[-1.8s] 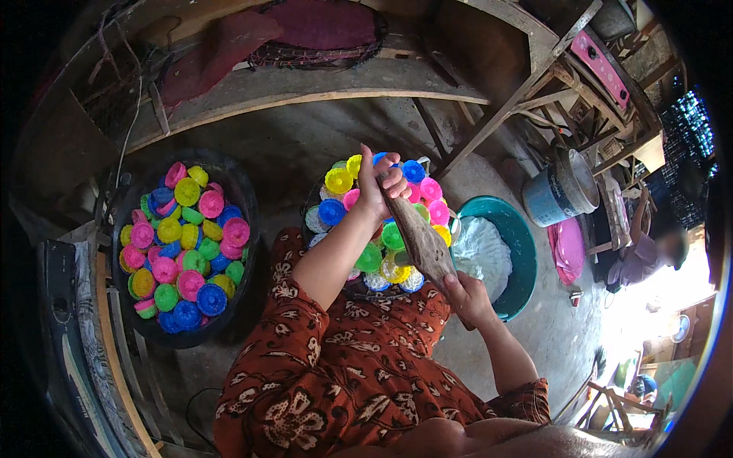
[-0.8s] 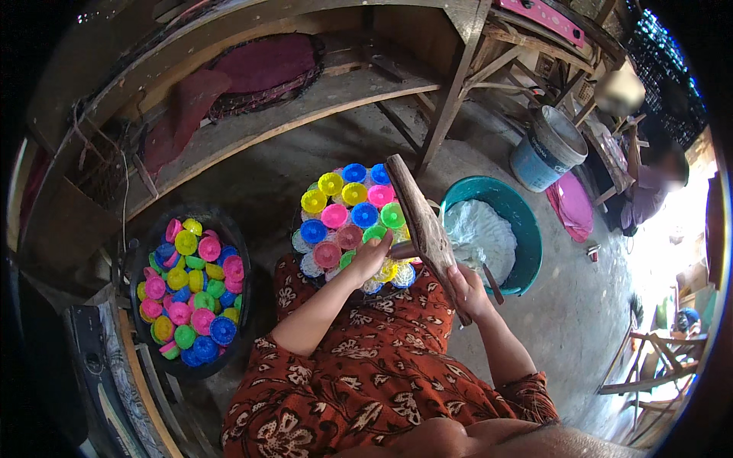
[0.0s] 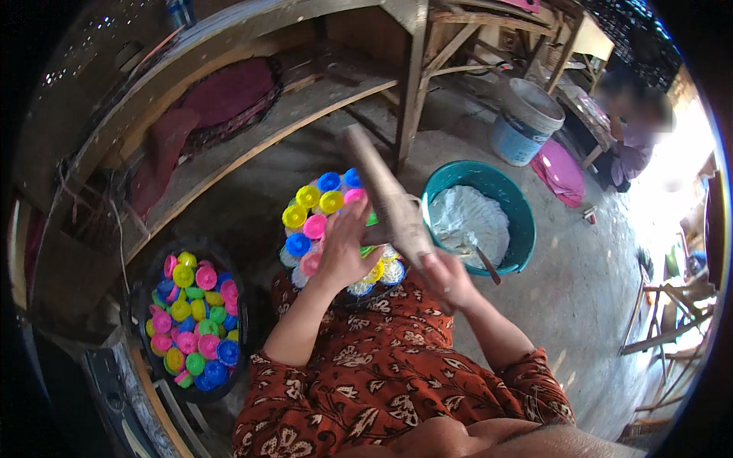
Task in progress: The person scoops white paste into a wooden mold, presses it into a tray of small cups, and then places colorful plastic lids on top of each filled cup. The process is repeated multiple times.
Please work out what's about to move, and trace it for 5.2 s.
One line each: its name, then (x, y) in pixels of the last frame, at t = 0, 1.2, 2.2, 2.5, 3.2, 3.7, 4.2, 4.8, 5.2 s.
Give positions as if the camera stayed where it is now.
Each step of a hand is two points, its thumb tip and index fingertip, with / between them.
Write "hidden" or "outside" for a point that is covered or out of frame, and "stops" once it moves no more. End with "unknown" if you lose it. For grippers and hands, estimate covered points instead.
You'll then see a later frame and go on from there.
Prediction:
wooden press handle with white plunger: (397, 214) (450, 178) (267, 229) (280, 245) (442, 256) (454, 264) (440, 266) (437, 272) (437, 271)
wooden press mold with metal cylinder: (384, 230) (347, 179) (185, 232) (177, 240) (431, 218) (459, 211) (444, 211) (469, 236) (445, 211)
wooden-handled spatula: (482, 258) hidden (464, 266) (453, 250) (529, 211) (519, 176) (564, 184) (530, 210) (552, 199)
left hand: (380, 250)/(373, 216) (371, 180)/(370, 155) (180, 246)/(188, 217) (192, 256)/(191, 222) (441, 216)/(442, 204) (470, 212)/(471, 194) (451, 222)/(454, 203) (473, 229)/(469, 215) (449, 212)/(448, 196)
right hand: (424, 255)/(416, 264) (483, 211)/(486, 195) (478, 266)/(475, 264) (464, 254)/(460, 252) (555, 231)/(548, 232) (531, 195)/(537, 190) (588, 200)/(594, 200) (518, 227)/(517, 222) (570, 215)/(578, 206)

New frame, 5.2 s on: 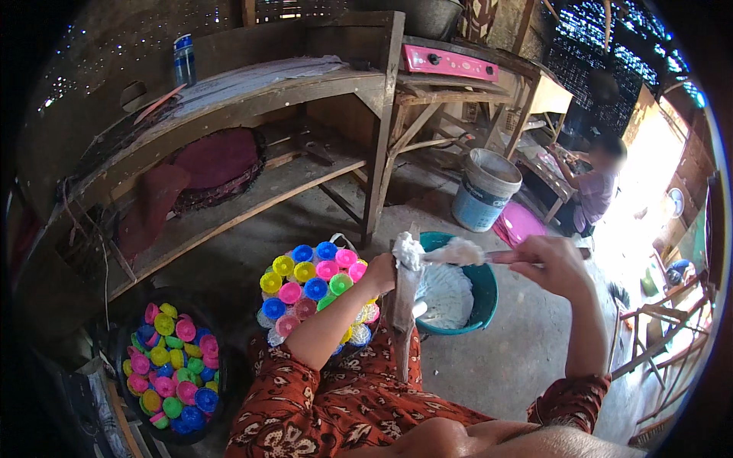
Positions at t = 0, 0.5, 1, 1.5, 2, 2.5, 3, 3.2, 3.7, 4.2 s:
wooden press handle with white plunger: (402, 332) (404, 322) (398, 321) (421, 296) (414, 293) (412, 296) (398, 287) (402, 298) (457, 278) (389, 281)
wooden press mold with metal cylinder: (407, 278) (424, 285) (422, 284) (440, 260) (425, 263) (423, 262) (333, 230) (333, 229) (366, 269) (369, 296)
wooden-handled spatula: (502, 256) (491, 258) (470, 277) (450, 251) (457, 261) (458, 258) (474, 284) (470, 290) (459, 305) (447, 319)
left hand: (410, 279)/(409, 265) (428, 280)/(425, 262) (420, 280)/(419, 264) (429, 255)/(425, 241) (418, 250)/(417, 240) (424, 256)/(422, 243) (367, 241)/(364, 230) (356, 252)/(357, 235) (383, 285)/(390, 265) (391, 315)/(390, 282)
right hand: (512, 267)/(520, 257) (504, 260)/(523, 261) (467, 281)/(465, 277) (467, 270)/(472, 269) (466, 269)/(475, 263) (463, 266)/(474, 263) (465, 283)/(466, 282) (459, 289)/(404, 295) (436, 303)/(464, 242) (406, 346)/(407, 307)

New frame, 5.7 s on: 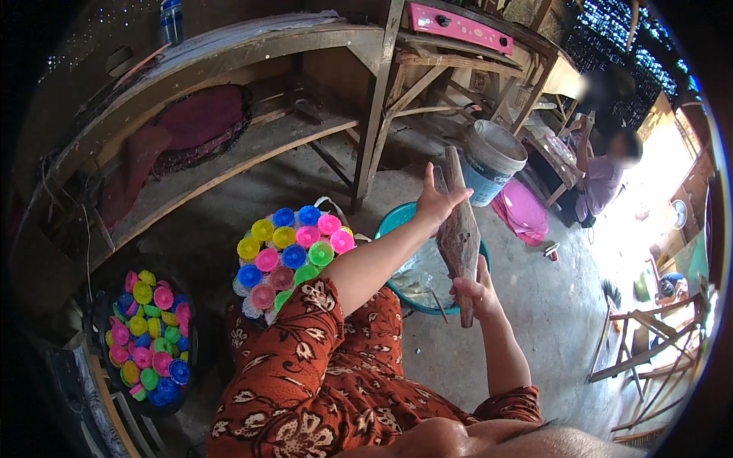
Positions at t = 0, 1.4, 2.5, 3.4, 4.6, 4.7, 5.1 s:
wooden press handle with white plunger: (460, 238) (466, 256) (342, 265) (327, 282) (474, 269) (476, 273) (482, 274)
wooden press mold with metal cylinder: (443, 242) (438, 258) (325, 279) (313, 295) (444, 274) (448, 276) (456, 274)
left hand: (471, 192)/(426, 166) (386, 235)/(397, 239) (258, 206)/(284, 205) (246, 220)/(270, 225) (305, 290)/(301, 292) (306, 290)/(302, 293) (307, 291)/(307, 293)
right hand: (457, 283)/(463, 252) (465, 297)/(444, 279) (382, 286)/(372, 304) (361, 308)/(364, 315) (475, 310)/(446, 295) (479, 313)/(450, 297) (484, 312)/(459, 296)

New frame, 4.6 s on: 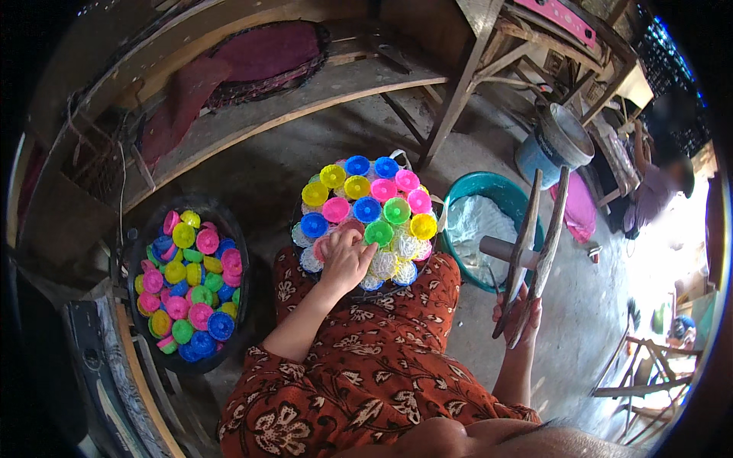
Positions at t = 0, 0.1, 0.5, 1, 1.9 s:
wooden press handle with white plunger: (547, 259) (548, 262) (551, 264) (465, 258) (150, 281)
wooden press mold with metal cylinder: (519, 256) (521, 259) (527, 259) (446, 255) (195, 286)
left hand: (375, 248)/(367, 249) (375, 248)/(367, 249) (376, 248)/(372, 250) (416, 272)/(417, 232) (211, 269)/(200, 243)
right hand: (543, 300)/(514, 277) (543, 303)/(517, 280) (546, 303)/(524, 280) (473, 320)/(451, 299) (513, 292)/(510, 290)

